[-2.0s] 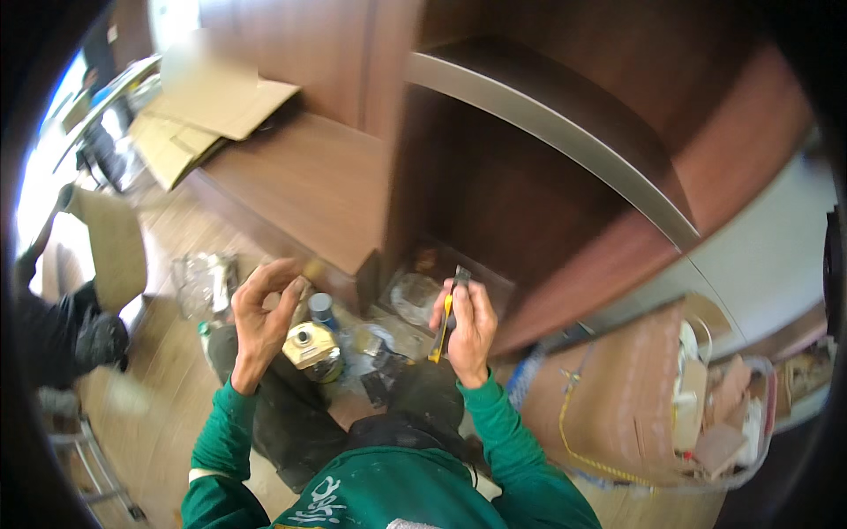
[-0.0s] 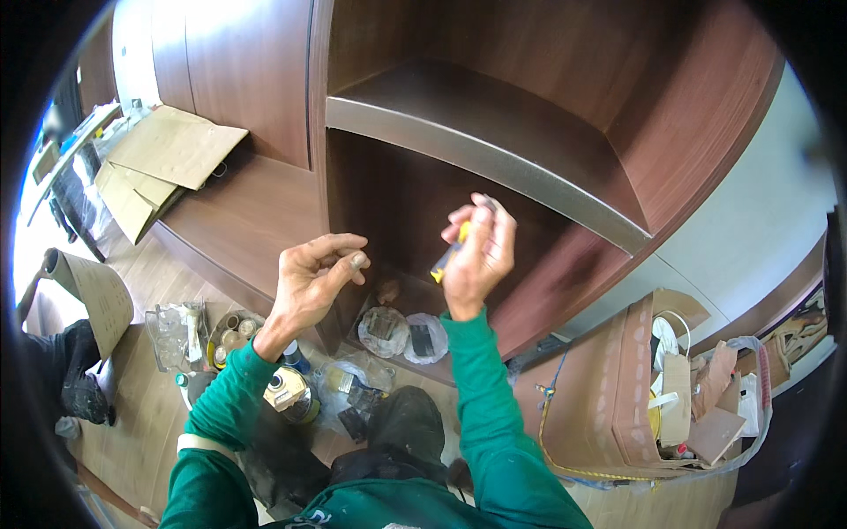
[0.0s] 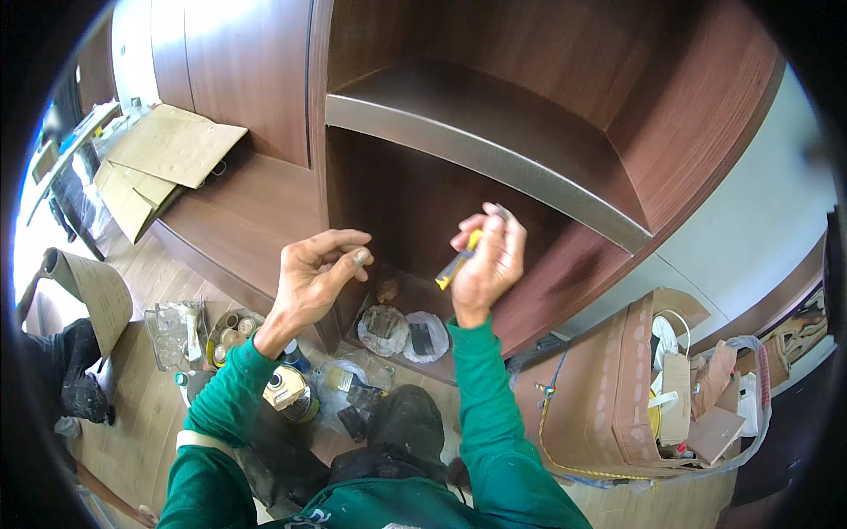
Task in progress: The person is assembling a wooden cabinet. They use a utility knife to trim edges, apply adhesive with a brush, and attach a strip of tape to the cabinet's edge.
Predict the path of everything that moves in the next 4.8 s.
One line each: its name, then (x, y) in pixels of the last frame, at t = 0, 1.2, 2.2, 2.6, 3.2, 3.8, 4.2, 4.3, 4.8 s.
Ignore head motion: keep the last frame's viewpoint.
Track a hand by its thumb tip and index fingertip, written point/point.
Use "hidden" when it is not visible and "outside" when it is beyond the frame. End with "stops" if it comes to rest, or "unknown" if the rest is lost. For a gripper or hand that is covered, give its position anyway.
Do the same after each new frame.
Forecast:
yellow and black utility knife: (468, 249) (507, 284) (542, 174) (548, 284) (523, 248) (514, 239) (506, 236) (501, 233) (493, 227)
left hand: (360, 253)/(366, 240) (423, 110)/(409, 138) (363, 297)/(360, 306) (349, 307)/(349, 299) (467, 240)/(513, 186) (451, 236)/(496, 180) (449, 234)/(493, 178) (449, 234)/(493, 178) (441, 229)/(484, 173)
right hand: (497, 215)/(487, 201) (536, 251)/(521, 243) (512, 162)/(507, 133) (570, 246)/(559, 236) (548, 218)/(540, 205) (539, 213)/(532, 200) (528, 207)/(521, 194) (526, 206)/(520, 193) (513, 201)/(505, 190)

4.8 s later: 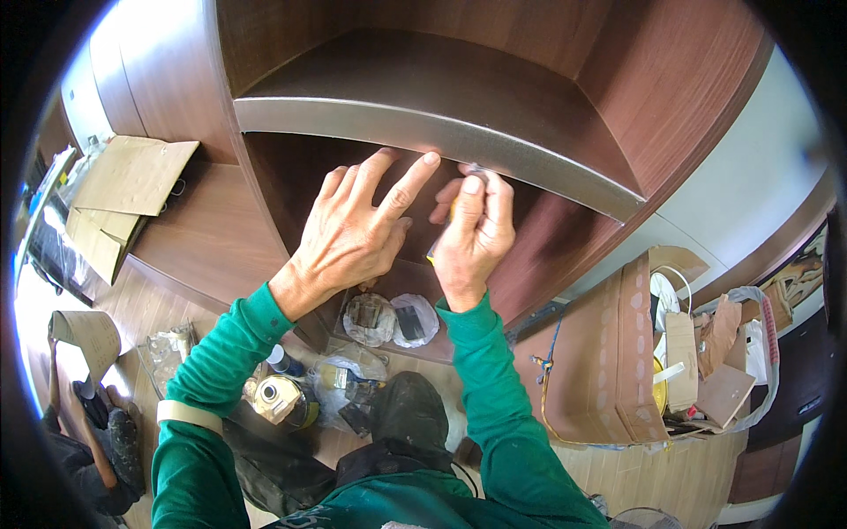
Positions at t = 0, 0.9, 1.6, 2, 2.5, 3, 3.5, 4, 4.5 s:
yellow and black utility knife: (451, 214) (426, 200) (417, 218) (527, 254) (537, 237) (529, 235) (502, 226) (492, 214) (483, 210)
left hand: (396, 223)/(430, 154) (377, 218)/(404, 147) (366, 221)/(385, 146) (474, 242)/(532, 182) (446, 227)/(510, 175) (445, 225)/(509, 173) (433, 221)/(493, 168) (424, 219)/(482, 164) (415, 219)/(470, 161)
right hand: (471, 180)/(461, 168) (439, 172)/(435, 159) (435, 192)/(428, 175) (565, 230)/(548, 214) (571, 211)/(555, 196) (553, 205)/(543, 190) (527, 197)/(521, 183) (511, 192)/(505, 178) (501, 189)/(495, 174)

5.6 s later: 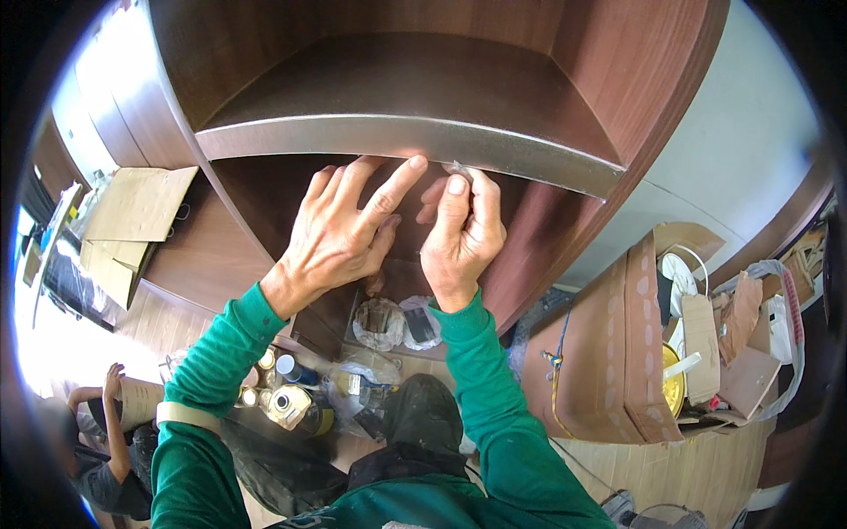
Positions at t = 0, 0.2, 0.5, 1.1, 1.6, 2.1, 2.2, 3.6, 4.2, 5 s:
yellow and black utility knife: (445, 205) (437, 204) (428, 205) (529, 262) (522, 233) (516, 228) (508, 228) (503, 221) (492, 220) (494, 218)
left hand: (385, 219)/(418, 154) (382, 219)/(416, 154) (378, 219)/(403, 152) (453, 230)/(501, 165) (429, 242)/(461, 181) (351, 176)/(350, 99) (332, 163)/(318, 83) (308, 173)/(290, 89) (312, 175)/(288, 92) unknown
right hand: (454, 179)/(454, 162) (448, 179)/(447, 162) (436, 189)/(431, 171) (526, 230)/(561, 193) (576, 204)/(550, 188) (565, 198)/(545, 183) (551, 192)/(529, 181) (544, 194)/(526, 180) (529, 189)/(514, 176) (530, 191)/(517, 176)

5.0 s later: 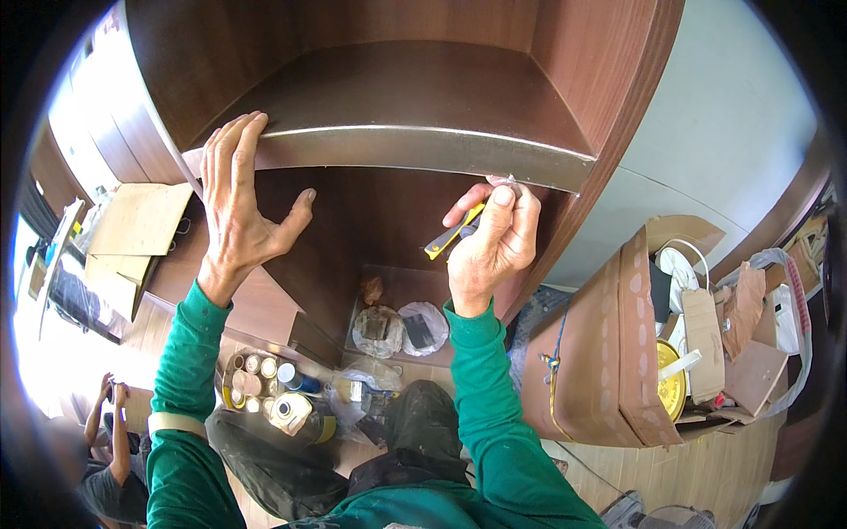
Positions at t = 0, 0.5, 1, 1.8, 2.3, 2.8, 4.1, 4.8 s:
yellow and black utility knife: (467, 221) (455, 224) (554, 305) (609, 238) (615, 237) (616, 238) (618, 232) (625, 242)
right hand: (503, 191)/(490, 177) (477, 190)/(463, 177) (596, 276)/(562, 244) (592, 210)/(590, 209) (596, 205)/(598, 212) (595, 202)/(600, 211) (597, 198)/(601, 208) (605, 212)/(604, 223)

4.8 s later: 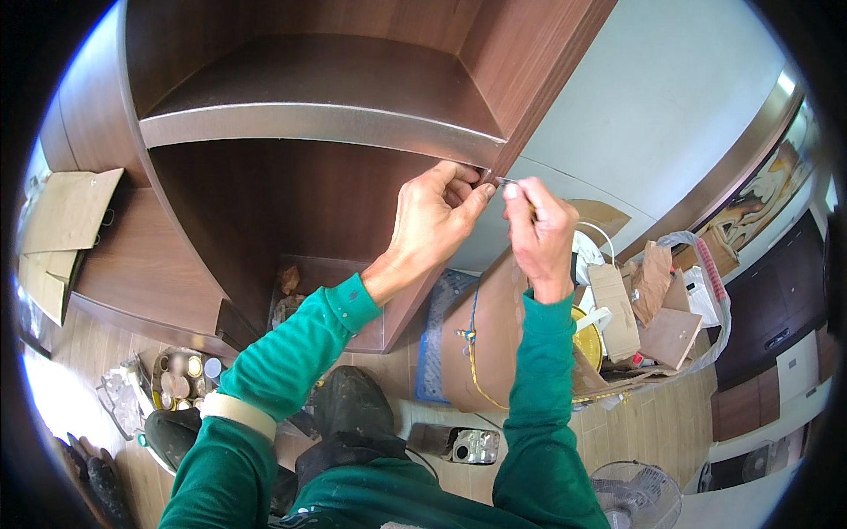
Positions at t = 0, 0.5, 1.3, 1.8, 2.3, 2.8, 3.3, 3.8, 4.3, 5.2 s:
yellow and black utility knife: (532, 212) (516, 279) (467, 325) (466, 328) (464, 332) (461, 335) (427, 335) (320, 194) (178, 206) (285, 205)
left hand: (488, 187)/(471, 184) (487, 170)/(478, 171) (485, 178)/(476, 179) (485, 171)/(476, 169) (481, 174)/(474, 171) (481, 172)/(474, 169) (305, 287)/(309, 285) (177, 375)/(182, 376) (187, 390)/(190, 390) (193, 393)/(195, 393)
right hand: (514, 187)/(513, 196) (537, 237)/(517, 245) (489, 284)/(467, 293) (489, 287)/(467, 296) (485, 293)/(464, 301) (480, 295)/(458, 303) (435, 292)/(434, 269) (292, 175)/(369, 106) (164, 195)/(162, 133) (275, 183)/(272, 129)

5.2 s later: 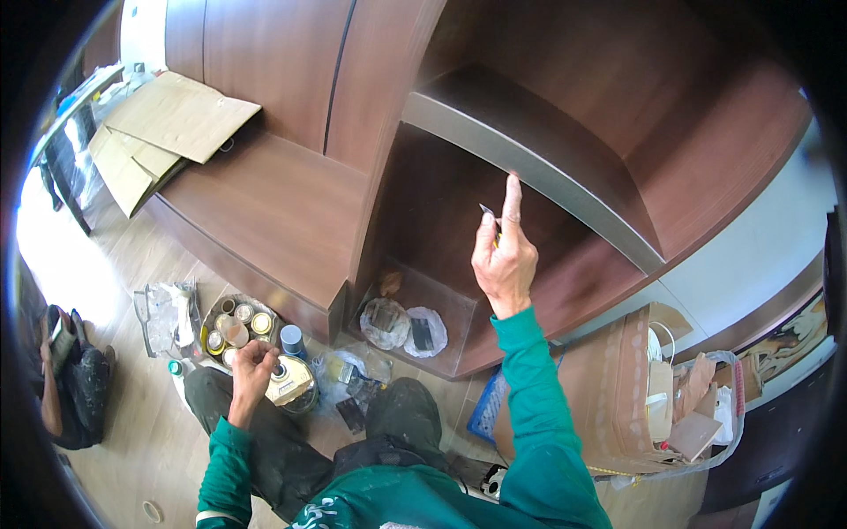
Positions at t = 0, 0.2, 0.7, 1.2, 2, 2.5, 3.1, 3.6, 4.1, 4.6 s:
yellow and black utility knife: (498, 238) (540, 268) (557, 246) (452, 379) (432, 337) (442, 334) stops
dark folded sandpaper pad: (421, 333) (421, 333) (421, 333) (421, 333) (421, 333) (422, 330) (389, 336) (605, 252) (591, 208) (530, 168)
left hand: (273, 352)/(274, 353) (279, 344)/(279, 345) (485, 171)/(524, 141) (399, 172)/(420, 134) (272, 294)/(267, 283) (279, 297)/(273, 284) (368, 344)/(367, 343) (470, 240)/(484, 204) (356, 207)/(343, 141) (308, 299)/(298, 277)
right hand: (490, 214)/(518, 175) (530, 243)/(568, 207) (543, 217)/(582, 178) (450, 329)/(434, 336) (428, 325)/(428, 333) (419, 340)/(427, 337) (404, 354)/(407, 345) (594, 261)/(616, 215) (585, 221)/(586, 175) (530, 191)/(537, 138)

